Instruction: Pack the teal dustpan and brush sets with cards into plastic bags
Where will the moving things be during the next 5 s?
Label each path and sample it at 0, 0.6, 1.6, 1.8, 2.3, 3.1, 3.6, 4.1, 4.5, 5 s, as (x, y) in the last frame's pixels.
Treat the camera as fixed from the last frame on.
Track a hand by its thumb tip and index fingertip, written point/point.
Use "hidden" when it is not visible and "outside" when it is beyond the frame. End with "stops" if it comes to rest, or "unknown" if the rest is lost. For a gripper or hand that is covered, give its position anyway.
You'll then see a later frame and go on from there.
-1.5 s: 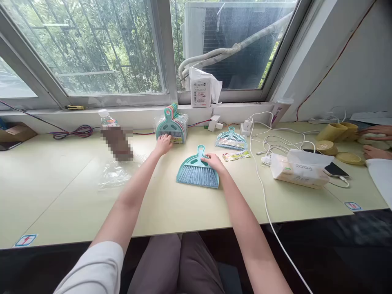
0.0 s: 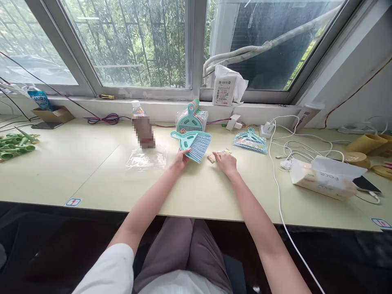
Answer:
teal dustpan and brush set: (194, 144) (199, 148) (205, 146) (210, 145) (217, 144) (211, 150) (210, 153) (199, 151) (208, 144) (201, 145)
colorful printed card: (216, 156) (218, 146) (212, 149) (216, 148) (223, 148) (222, 150) (220, 152) (205, 153) (214, 147) (208, 149)
clear plastic bag: (146, 159) (146, 159) (146, 159) (146, 159) (162, 160) (186, 138) (178, 138) (182, 134) (184, 128) (189, 129)
left hand: (191, 149)/(188, 144) (198, 149)/(196, 145) (201, 149)/(197, 142) (172, 152)/(173, 147) (157, 171)/(157, 175) (179, 147)/(180, 148) (178, 145)/(180, 146) (184, 146)/(186, 147) (186, 146)/(181, 138) (185, 142)/(189, 140)
right hand: (214, 154)/(216, 157) (219, 145)/(220, 137) (210, 151)/(212, 150) (215, 150)/(217, 149) (221, 149)/(224, 148) (223, 151)/(221, 146) (219, 154)/(219, 150) (205, 155)/(206, 152) (212, 150)/(214, 148) (207, 152)/(210, 148)

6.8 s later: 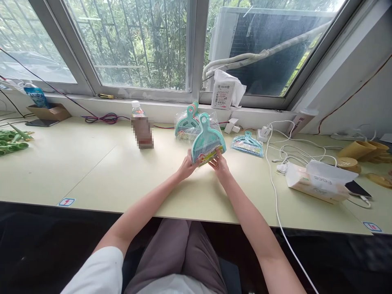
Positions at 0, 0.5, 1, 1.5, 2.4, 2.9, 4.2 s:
teal dustpan and brush set: (207, 142) (202, 140) (205, 140) (205, 140) (205, 141) (193, 149) (196, 142)
colorful printed card: (210, 155) (207, 152) (210, 152) (210, 153) (209, 151) (199, 159) (200, 151)
clear plastic bag: (204, 137) (200, 136) (202, 136) (202, 136) (204, 139) (192, 149) (197, 145)
left hand: (202, 160)/(198, 151) (197, 156)/(193, 146) (198, 157)/(195, 146) (200, 159)/(200, 149) (183, 144)/(195, 141) unknown
right hand: (216, 149)/(213, 151) (213, 148)/(209, 149) (213, 151)/(212, 150) (212, 152)/(212, 149) (211, 150)/(211, 149) (202, 157)/(201, 155) (214, 152)/(211, 151)

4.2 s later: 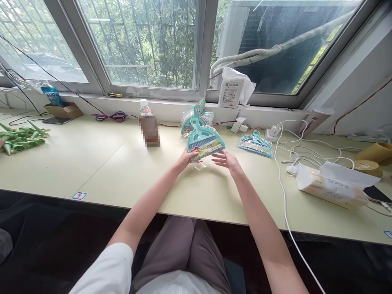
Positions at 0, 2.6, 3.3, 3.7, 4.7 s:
teal dustpan and brush set: (203, 140) (206, 144) (235, 141) (253, 139) (255, 141)
colorful printed card: (207, 149) (207, 154) (232, 148) (248, 145) (253, 146)
clear plastic bag: (203, 144) (206, 146) (235, 143) (252, 141) (255, 142)

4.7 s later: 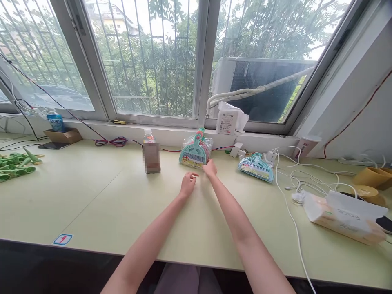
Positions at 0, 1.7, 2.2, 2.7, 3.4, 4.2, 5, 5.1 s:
teal dustpan: (194, 153) (202, 148) (202, 155) (203, 179) (215, 175) (215, 184) (236, 174) (241, 169)
teal hand brush: (194, 154) (203, 149) (203, 156) (203, 180) (215, 176) (215, 185) (235, 175) (241, 170)
colorful printed card: (192, 163) (209, 156) (210, 167) (211, 200) (227, 193) (237, 196) (253, 186) (254, 182)
clear plastic bag: (194, 156) (204, 151) (203, 159) (202, 181) (213, 178) (203, 169) (179, 168) (185, 170)
left hand: (194, 179)/(199, 176) (199, 153)/(197, 151) (199, 158)/(197, 157) (200, 185)/(193, 178) (205, 184)/(203, 176) (186, 171)/(190, 173) (178, 171)/(168, 164) (182, 172)/(173, 162)
right hand: (204, 165)/(206, 163) (218, 180)/(216, 183) (216, 183)/(211, 179) (211, 189)/(209, 184) (222, 180)/(222, 180) (224, 182)/(224, 175) (241, 178)/(243, 173) (246, 176)/(249, 173)

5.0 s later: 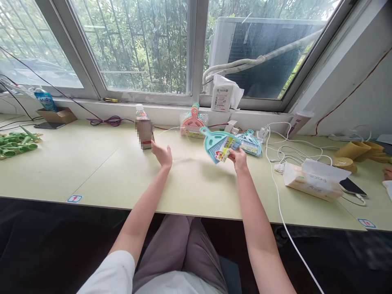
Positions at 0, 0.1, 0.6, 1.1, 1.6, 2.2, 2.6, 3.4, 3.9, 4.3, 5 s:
teal dustpan: (219, 145) (225, 141) (200, 154) (200, 160) (205, 174) (210, 176) (207, 174) (198, 172) (209, 174) (206, 176) (203, 177)
teal hand brush: (219, 145) (225, 142) (200, 154) (200, 161) (204, 172) (202, 174) (211, 174) (229, 174) (202, 175) stops
colorful printed card: (226, 149) (230, 148) (212, 156) (221, 161) (225, 156) stops
clear plastic bag: (170, 144) (176, 145) (168, 153) stops
left hand: (170, 147)/(161, 140) (173, 147)/(164, 137) (193, 152)/(193, 147) (193, 155)/(194, 153) (199, 159)/(200, 163) (199, 158)/(200, 163) (196, 160)/(195, 166) (189, 160)/(186, 164) (194, 161)/(195, 163) (202, 168)/(199, 159) (202, 163)/(202, 166)
right hand: (228, 151)/(230, 147) (233, 150)/(236, 147) (213, 154)/(212, 151) (221, 159)/(220, 159) (215, 155)/(214, 154) (204, 158)/(204, 164) unknown

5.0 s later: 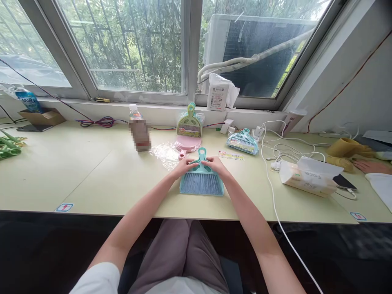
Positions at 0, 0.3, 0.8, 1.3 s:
teal dustpan: (202, 177) (205, 173) (189, 147) (193, 149)
teal hand brush: (202, 176) (204, 173) (189, 149) (194, 150)
colorful printed card: (231, 155) (227, 155) (209, 164) (216, 148)
left hand: (200, 164)/(200, 166) (198, 171)/(202, 163) (184, 151)/(181, 143) (187, 150)/(185, 145)
right hand: (200, 162)/(203, 165) (217, 150)/(216, 152) (205, 163)/(205, 155) (210, 148)/(210, 142)

